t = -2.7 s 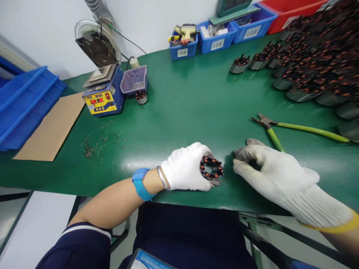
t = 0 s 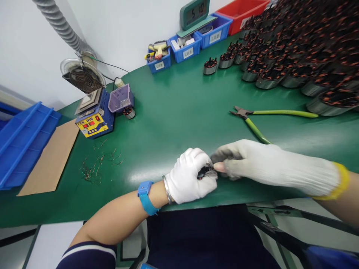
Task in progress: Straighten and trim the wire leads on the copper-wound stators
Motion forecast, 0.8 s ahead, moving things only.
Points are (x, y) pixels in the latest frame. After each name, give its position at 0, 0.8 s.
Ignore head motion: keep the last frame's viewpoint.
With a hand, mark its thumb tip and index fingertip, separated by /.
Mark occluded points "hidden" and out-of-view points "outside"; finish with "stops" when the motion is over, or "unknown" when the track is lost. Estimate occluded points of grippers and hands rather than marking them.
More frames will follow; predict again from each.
left hand: (213, 174)/(208, 171) (206, 176)/(198, 144)
right hand: (209, 169)/(217, 172) (220, 176)/(231, 184)

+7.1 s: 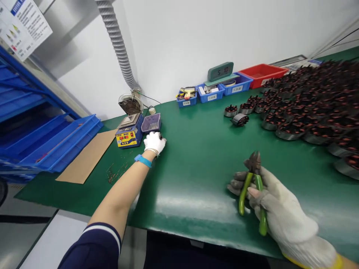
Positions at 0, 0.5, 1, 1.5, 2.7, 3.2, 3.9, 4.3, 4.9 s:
copper-wound stator: (160, 137) (184, 169) (184, 171) (194, 178) (196, 183) (196, 182) (196, 180) (198, 183) (200, 187)
green-handled cutting pliers: hidden (233, 213) (217, 193) stops
left hand: (164, 139)/(160, 138) (192, 172)/(185, 168) (186, 181)/(185, 168) (193, 196)/(193, 177) (193, 190)/(195, 172) (203, 193)/(192, 154) (198, 194)/(189, 150) (198, 194)/(198, 157) (203, 197)/(200, 162)

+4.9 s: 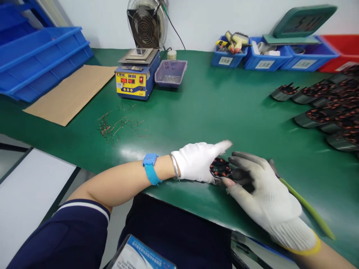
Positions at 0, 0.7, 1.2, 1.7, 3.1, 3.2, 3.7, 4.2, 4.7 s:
copper-wound stator: (220, 169) (223, 171) (220, 169) (218, 167) (224, 175) (223, 175) (224, 175) (224, 167) (249, 185)
left hand: (222, 180)/(231, 142) (227, 181)/(231, 148) (221, 179)/(217, 158) (222, 180)/(216, 156) (226, 177)/(223, 173) (225, 177)/(223, 172) (224, 182)/(228, 169) (234, 150)/(221, 151) (253, 209)/(224, 181)
right hand: (225, 172)/(228, 160) (240, 176)/(237, 177) (238, 169)/(243, 168) (227, 172)/(224, 174) (235, 173)/(243, 177) (226, 175)/(242, 186) (223, 174)/(235, 185) (237, 169)/(245, 187) (266, 173)/(257, 186)

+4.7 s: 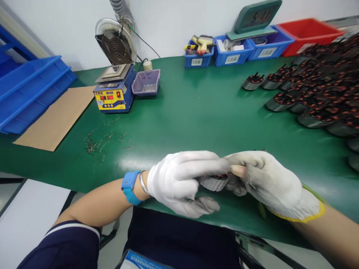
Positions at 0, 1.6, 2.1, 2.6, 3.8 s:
copper-wound stator: (214, 180) (189, 160) (190, 155) stops
green-handled cutting pliers: (280, 191) (280, 191) (272, 185) (240, 197) (225, 191)
left hand: (219, 203)/(194, 180) (198, 175)/(193, 152) (193, 158)/(193, 158) (194, 153)/(194, 157) (194, 154)/(193, 157)
right hand: (221, 167)/(226, 179) (246, 156)/(247, 156) (262, 191)/(258, 160) (228, 188)/(215, 160) (211, 186)/(194, 161)

